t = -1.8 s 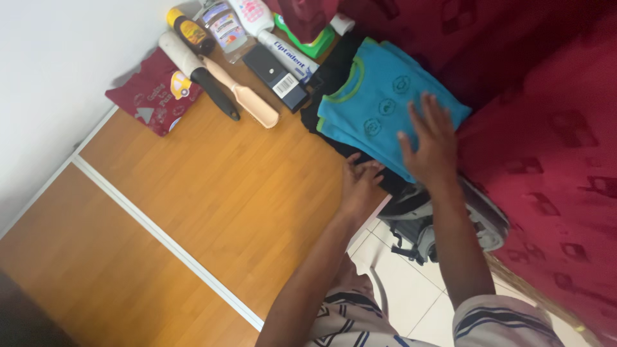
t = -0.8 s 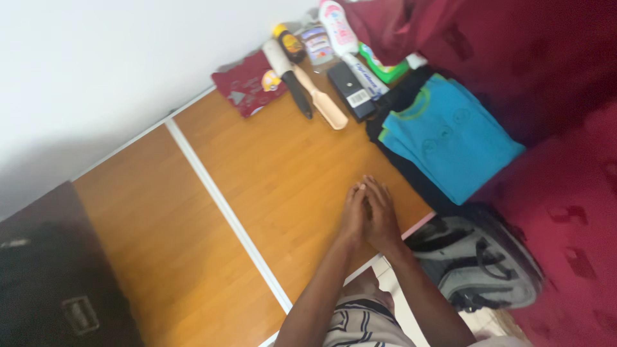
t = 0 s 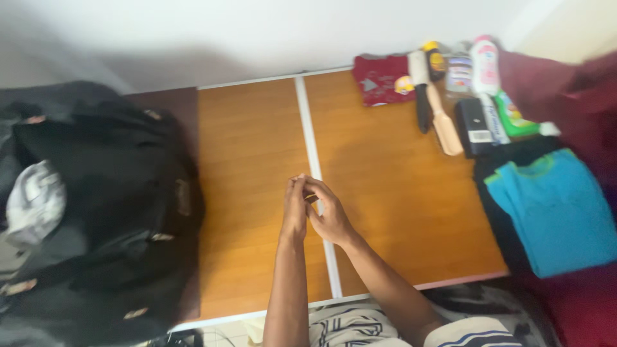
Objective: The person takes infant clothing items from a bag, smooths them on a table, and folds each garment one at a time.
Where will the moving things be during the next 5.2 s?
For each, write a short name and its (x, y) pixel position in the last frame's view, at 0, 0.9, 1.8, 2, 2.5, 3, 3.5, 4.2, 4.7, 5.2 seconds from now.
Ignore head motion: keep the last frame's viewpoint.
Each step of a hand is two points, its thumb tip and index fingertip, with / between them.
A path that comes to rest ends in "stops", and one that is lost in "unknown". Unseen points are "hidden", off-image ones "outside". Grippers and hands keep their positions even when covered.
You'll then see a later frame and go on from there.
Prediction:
grey sheep-print baby sleepsuit: (36, 201) (36, 201) (44, 202) (64, 206) (159, 210) (344, 204) (375, 209) (329, 187) (351, 195) (359, 202)
left hand: (301, 176)/(308, 178) (33, 264)/outside (78, 262)/(21, 239) (83, 259)/outside (143, 248)/(105, 256) (308, 212)/(304, 202) (337, 210)/(324, 186) (238, 162)/(243, 157) (413, 237)/(411, 224) (308, 205)/(303, 199)
right hand: (305, 205)/(299, 181) (38, 242)/(11, 246) (74, 217)/(67, 210) (118, 216)/(109, 208) (251, 224)/(248, 214) (398, 212)/(389, 196) (481, 173)/(479, 166) (501, 184)/(502, 176) (357, 263)/(349, 233) (347, 230)/(366, 204)

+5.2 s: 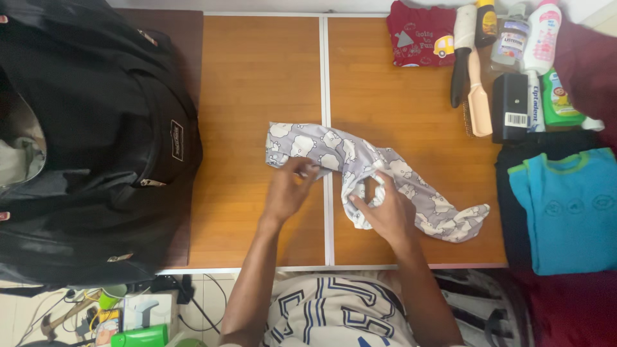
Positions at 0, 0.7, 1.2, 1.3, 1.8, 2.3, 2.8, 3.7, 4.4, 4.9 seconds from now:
grey sheep-print baby sleepsuit: (371, 173) (367, 168) (359, 189) (352, 190) (384, 183) (367, 203) (364, 218) (339, 148) (336, 141) (332, 139)
left hand: (318, 170)/(313, 162) (275, 154)/(268, 143) (306, 161)/(299, 156) (328, 177)/(309, 163) (307, 159)/(305, 136) (286, 193)/(295, 197) (271, 205)/(305, 190) (283, 77)/(280, 70) (287, 83)/(281, 58) (293, 115)/(270, 96)
right hand: (354, 201)/(379, 176) (385, 157)/(381, 162) (344, 192)/(357, 162) (335, 197)/(347, 169) (450, 158)/(437, 144) (431, 233)/(431, 196) (447, 157)/(432, 154) (379, 89)/(384, 75) (343, 82)/(354, 56) (345, 90)/(343, 78)

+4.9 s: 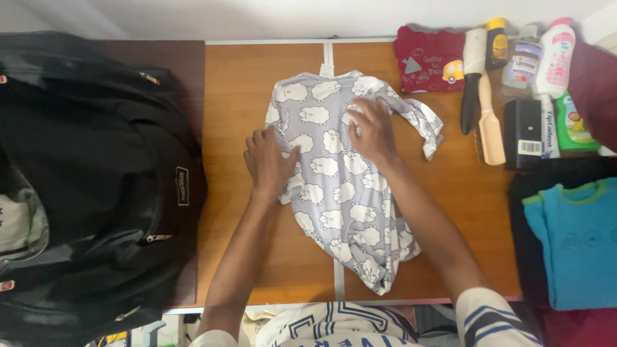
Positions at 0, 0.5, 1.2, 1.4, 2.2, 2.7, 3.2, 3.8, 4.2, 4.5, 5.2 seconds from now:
grey sheep-print baby sleepsuit: (337, 173) (335, 173) (338, 173) (339, 170) (346, 178) (349, 178) (341, 155) (330, 138) (330, 127) (327, 146) (337, 160)
left hand: (297, 152)/(273, 132) (223, 121)/(220, 101) (299, 225)/(288, 230) (309, 223)/(299, 225) (283, 212)/(272, 201) (290, 183)/(284, 175) (305, 99)/(287, 68) (292, 76)/(276, 51) (292, 110)/(275, 85) (298, 185)/(269, 165) (318, 212)/(315, 199)
right hand: (351, 123)/(349, 111) (342, 137)/(345, 112) (379, 216)/(398, 224) (382, 217)/(392, 219) (432, 220)/(433, 199) (403, 192)/(410, 174) (340, 98)/(356, 67) (337, 82)/(353, 50) (345, 118)/(355, 92) (360, 199)/(376, 168) (339, 249)/(347, 225)

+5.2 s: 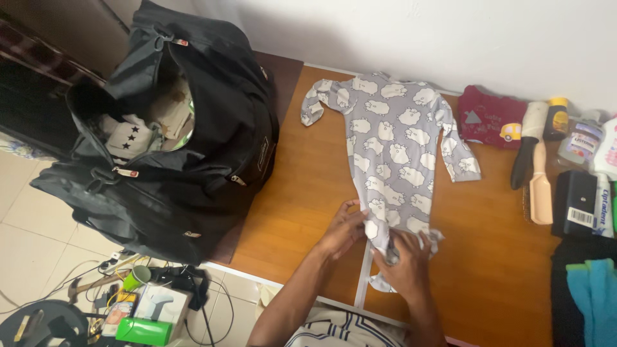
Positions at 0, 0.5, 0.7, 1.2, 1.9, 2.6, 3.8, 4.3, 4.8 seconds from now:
grey sheep-print baby sleepsuit: (392, 169) (388, 169) (391, 170) (390, 173) (386, 183) (385, 176) (385, 177) (376, 171) (378, 171)
left hand: (365, 211)/(362, 203) (374, 222)/(364, 204) (370, 226)/(351, 200) (373, 269)/(375, 266) (345, 310)/(350, 325) (367, 218)/(364, 200) (341, 195)/(333, 199) (326, 210)/(314, 196) (318, 224)/(301, 204)
right hand: (377, 249)/(389, 229) (392, 223)/(387, 218) (399, 225)/(397, 211) (389, 234)/(398, 211) (373, 244)/(382, 222) (409, 221)/(412, 213) (361, 180)/(364, 157) (348, 174)/(350, 149) (324, 135)/(331, 111)

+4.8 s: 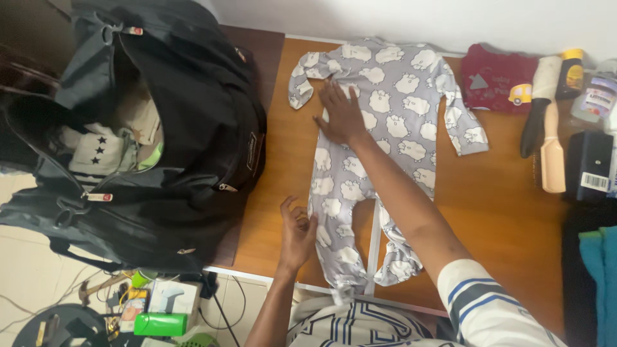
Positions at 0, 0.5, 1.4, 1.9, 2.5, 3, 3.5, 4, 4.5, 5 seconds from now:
grey sheep-print baby sleepsuit: (376, 152) (365, 141) (370, 145) (372, 147) (371, 146) (376, 146) (380, 152) (380, 152) (383, 154) (372, 150)
left hand: (317, 217)/(297, 197) (297, 210)/(291, 192) (320, 302)/(324, 283) (378, 287)/(368, 266) (411, 293)/(415, 313) (409, 293)/(399, 281) (409, 303)/(411, 293) (403, 300)/(402, 290) (404, 293)/(395, 281) (431, 287)/(421, 276)
right hand: (315, 117)/(322, 89) (319, 101)/(319, 68) (336, 187)/(331, 152) (365, 178)/(365, 150) (396, 172)/(402, 147) (409, 202)/(417, 178) (424, 286)/(425, 278) (430, 301)/(415, 293) (435, 274)/(445, 281) (457, 148)/(465, 143)

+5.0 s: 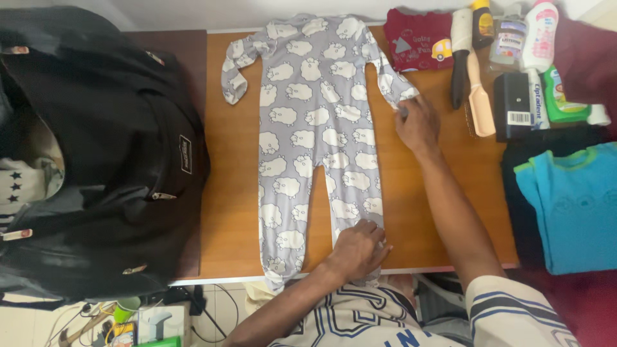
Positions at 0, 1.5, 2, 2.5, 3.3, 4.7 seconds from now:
grey sheep-print baby sleepsuit: (317, 130) (309, 123) (311, 126) (311, 131) (305, 128) (305, 129)
left hand: (392, 248)/(381, 240) (367, 256)/(361, 262) (360, 265)/(354, 273) (359, 267)/(352, 273) (355, 260)/(348, 266) (318, 216)/(293, 182)
right hand: (397, 111)/(403, 105) outside unknown

